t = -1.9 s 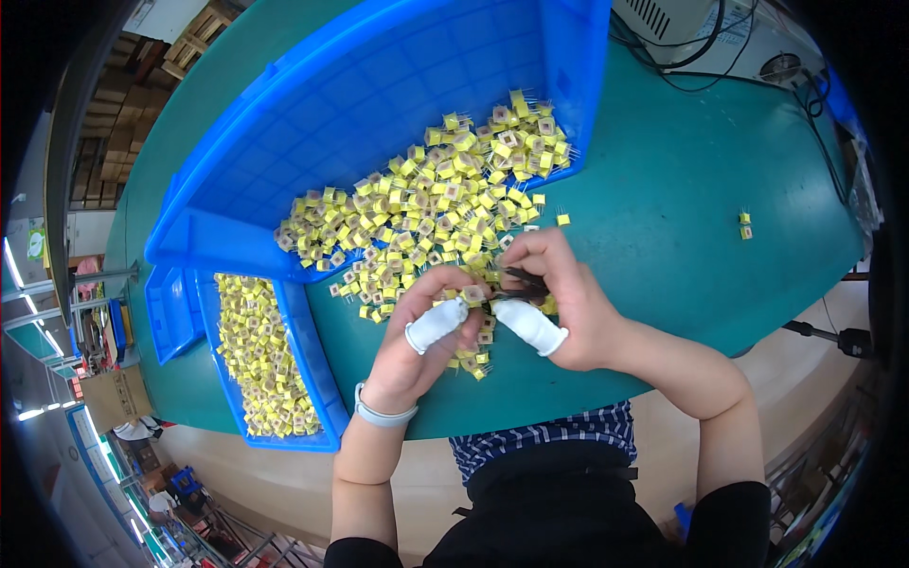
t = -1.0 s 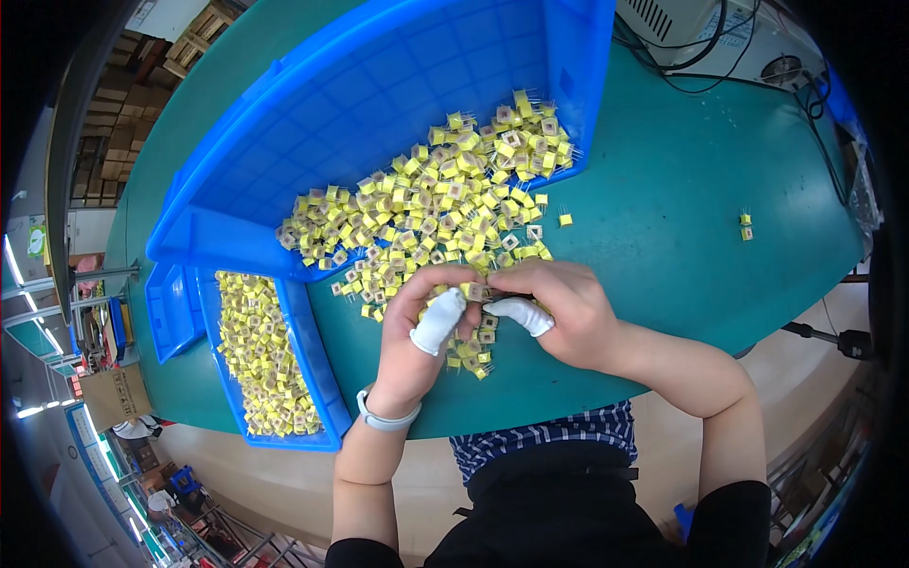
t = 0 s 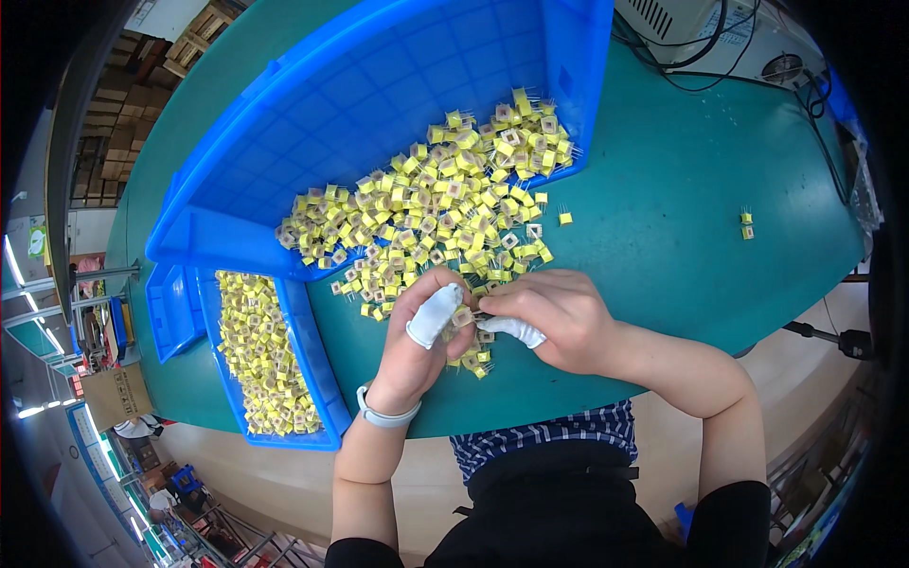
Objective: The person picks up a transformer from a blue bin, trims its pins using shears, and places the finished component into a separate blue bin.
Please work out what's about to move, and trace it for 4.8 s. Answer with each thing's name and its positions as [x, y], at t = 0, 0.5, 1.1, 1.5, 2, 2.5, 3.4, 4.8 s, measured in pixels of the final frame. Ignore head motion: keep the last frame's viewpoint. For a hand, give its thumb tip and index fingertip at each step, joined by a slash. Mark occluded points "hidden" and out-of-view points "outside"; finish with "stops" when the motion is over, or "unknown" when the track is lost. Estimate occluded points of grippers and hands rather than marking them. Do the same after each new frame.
small shears with yellow handles: [486, 315] [487, 312] [488, 309] [493, 304] [491, 293] [532, 266] [494, 288] [491, 295]
left hand: [448, 286]/[464, 302] [455, 288]/[465, 302] [440, 283]/[463, 299] [370, 268]/[403, 298] [461, 292]/[468, 285] [475, 308]/[469, 286] [442, 297]/[449, 277] [427, 272]/[463, 295]

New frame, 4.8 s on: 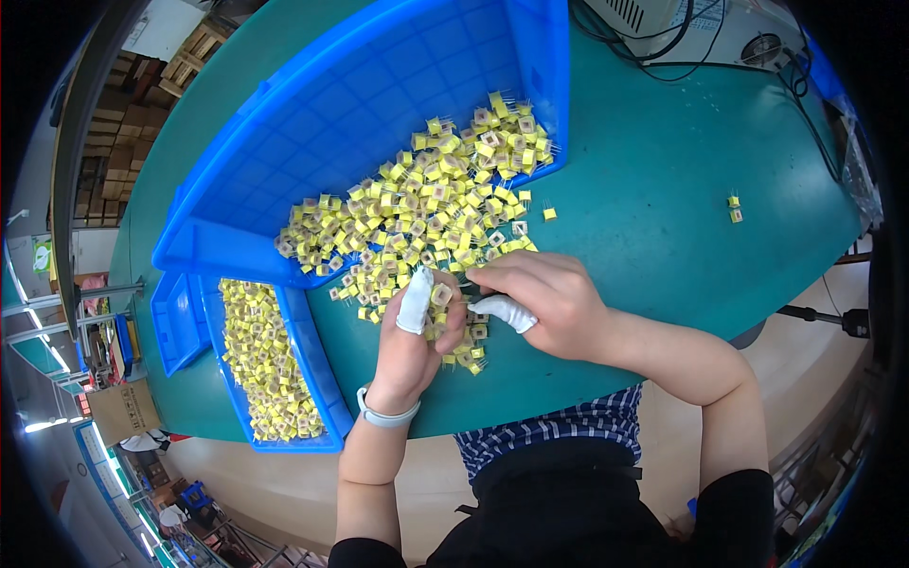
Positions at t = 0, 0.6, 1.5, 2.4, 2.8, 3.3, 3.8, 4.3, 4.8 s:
small shears with yellow handles: [480, 291] [480, 294] [502, 270] [508, 264] [486, 281] [483, 285] [476, 300] stops
small yellow transformer: hidden hidden hidden [466, 297] [447, 285] [453, 287] [442, 308] [450, 314] [446, 319]
left hand: [418, 272]/[454, 292] [410, 276]/[453, 288] [456, 328]/[467, 296] [465, 308]/[458, 282] [436, 293]/[449, 272] [441, 290]/[453, 270] [420, 286]/[441, 292] [429, 290]/[452, 299] [431, 294]/[448, 301]
right hand: [491, 306]/[477, 273] [492, 306]/[478, 274] [498, 281]/[490, 248] [500, 280]/[489, 245] [492, 295]/[480, 262] [493, 303]/[478, 270] [491, 311]/[474, 283] [486, 320]/[475, 296] [488, 318]/[477, 292]

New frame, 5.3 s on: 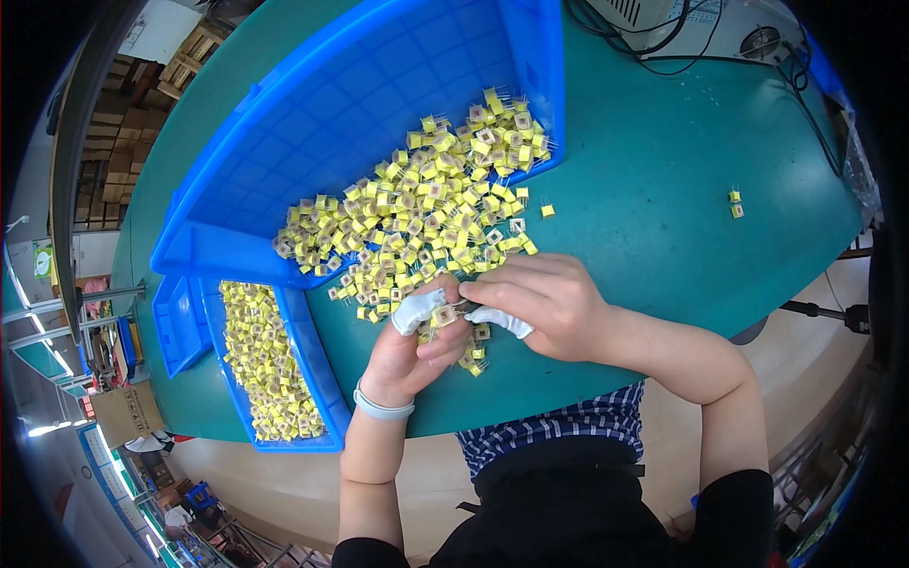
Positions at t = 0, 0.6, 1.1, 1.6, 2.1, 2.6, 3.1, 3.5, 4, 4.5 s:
small shears with yellow handles: [469, 304] [495, 279] [506, 262] [508, 253] [494, 258] [495, 256] [491, 257] [485, 266] [487, 273] [485, 275]
small yellow transformer: [443, 315] [417, 307] hidden hidden hidden hidden hidden hidden hidden hidden
small yellow transformer: hidden hidden hidden hidden hidden [425, 347] [441, 253] [453, 271] [462, 275] [458, 279]
left hand: [429, 288]/[447, 297] [391, 297]/[415, 296] [224, 383]/[235, 362] [311, 378]/[295, 361] [440, 363]/[425, 337] [430, 370]/[422, 348] [442, 271]/[427, 245] [459, 287]/[443, 264] [468, 293]/[454, 273] [461, 290]/[456, 266]
right hand: [487, 313]/[470, 290] [490, 299]/[478, 271] [493, 282]/[489, 254] [503, 265]/[491, 236] [508, 265]/[484, 248] [509, 272]/[485, 247] [504, 271]/[482, 239] [500, 281]/[478, 245] [503, 285]/[481, 255] [505, 285]/[482, 258]

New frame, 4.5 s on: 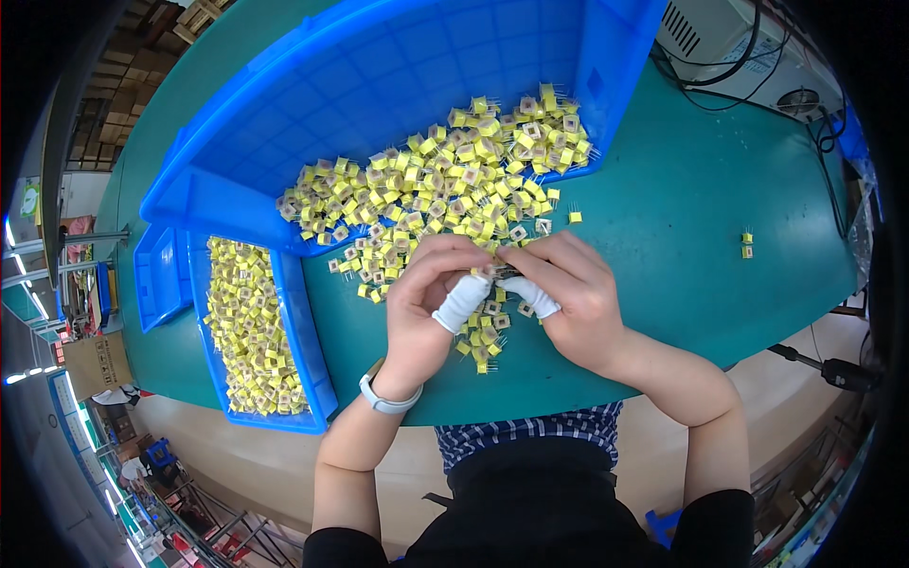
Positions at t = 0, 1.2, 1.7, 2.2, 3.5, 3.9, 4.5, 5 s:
small shears with yellow handles: [508, 271] [507, 277] [509, 273] [507, 275] [495, 284] [493, 295] stops
small yellow transformer: hidden hidden hidden [483, 280] [460, 287] [463, 299] stops
left hand: [484, 283]/[483, 258] [426, 267]/[445, 269] [438, 310]/[470, 283] [477, 295]/[467, 271] [460, 276]/[465, 272] [444, 264]/[464, 281] [456, 268]/[466, 284] [454, 267]/[467, 288]
right hand: [526, 284]/[510, 253] [509, 295]/[502, 252] [509, 288]/[504, 247] [506, 292]/[502, 248] [503, 306]/[496, 268] [501, 311]/[492, 272] [508, 310]/[494, 281] [507, 313]/[495, 280]

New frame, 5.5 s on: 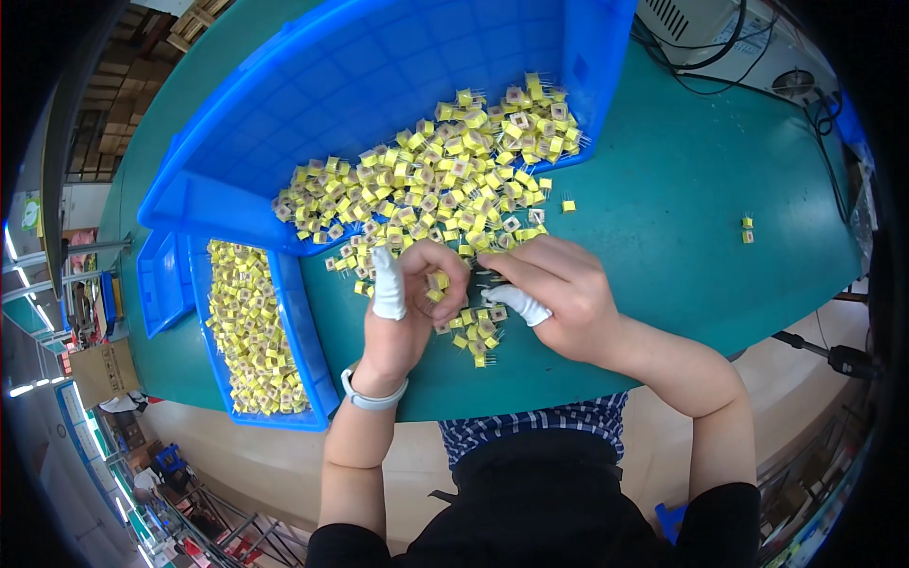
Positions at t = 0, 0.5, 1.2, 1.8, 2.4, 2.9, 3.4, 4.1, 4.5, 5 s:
small shears with yellow handles: [493, 277] [499, 269] [525, 261] [523, 249] [519, 255] [520, 254] [520, 253] [521, 254] [534, 261] [515, 273]
small yellow transformer: hidden hidden [490, 244] [490, 255] [490, 257] [493, 259] [492, 258] [493, 260] [469, 270] [478, 277]
left hand: [407, 253]/[452, 277] [445, 320]/[467, 296] [487, 257]/[490, 236] [490, 270]/[489, 240] [487, 274]/[489, 242] [491, 275]/[489, 249] [491, 275]/[490, 248] [493, 277]/[494, 248] [448, 252]/[489, 242] [461, 262]/[495, 250]
right hand: [504, 296]/[491, 262] [498, 289]/[492, 249] [508, 280]/[499, 242] [523, 263]/[511, 230] [527, 264]/[510, 238] unknown

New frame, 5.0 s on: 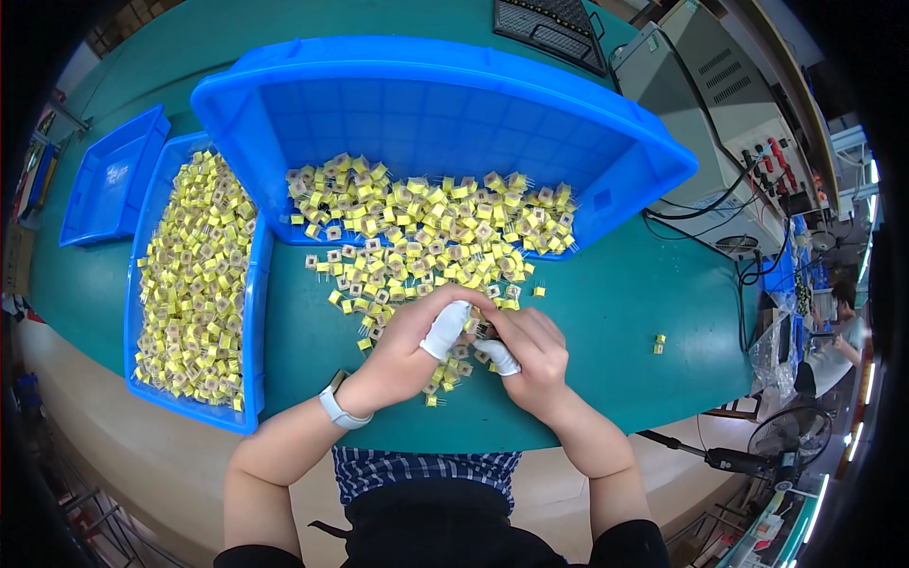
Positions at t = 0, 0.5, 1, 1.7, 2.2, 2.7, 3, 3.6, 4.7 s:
small shears with yellow handles: [490, 331] [501, 326] [507, 305] [531, 319] [529, 316] [528, 310] [511, 304] [445, 402] [446, 400]
small yellow transformer: [470, 325] [436, 319] hidden hidden hidden hidden hidden hidden hidden
small yellow transformer: hidden hidden hidden hidden hidden hidden [359, 343] [419, 392] [424, 398]
left hand: [467, 308]/[486, 307] [438, 280]/[441, 301] [460, 307]/[460, 315] [491, 343]/[495, 328] [304, 298]/[329, 311] [292, 353]/[308, 328] [357, 357]/[364, 340] [427, 403]/[404, 388] [430, 414]/[409, 398]
right hand: [479, 344]/[487, 312] [486, 335]/[492, 305] [501, 314]/[501, 288] [549, 266]/[532, 254] [543, 265]/[529, 247] [540, 264]/[529, 246] [523, 270]/[513, 251] [448, 412]/[458, 391] [460, 411]/[458, 391]

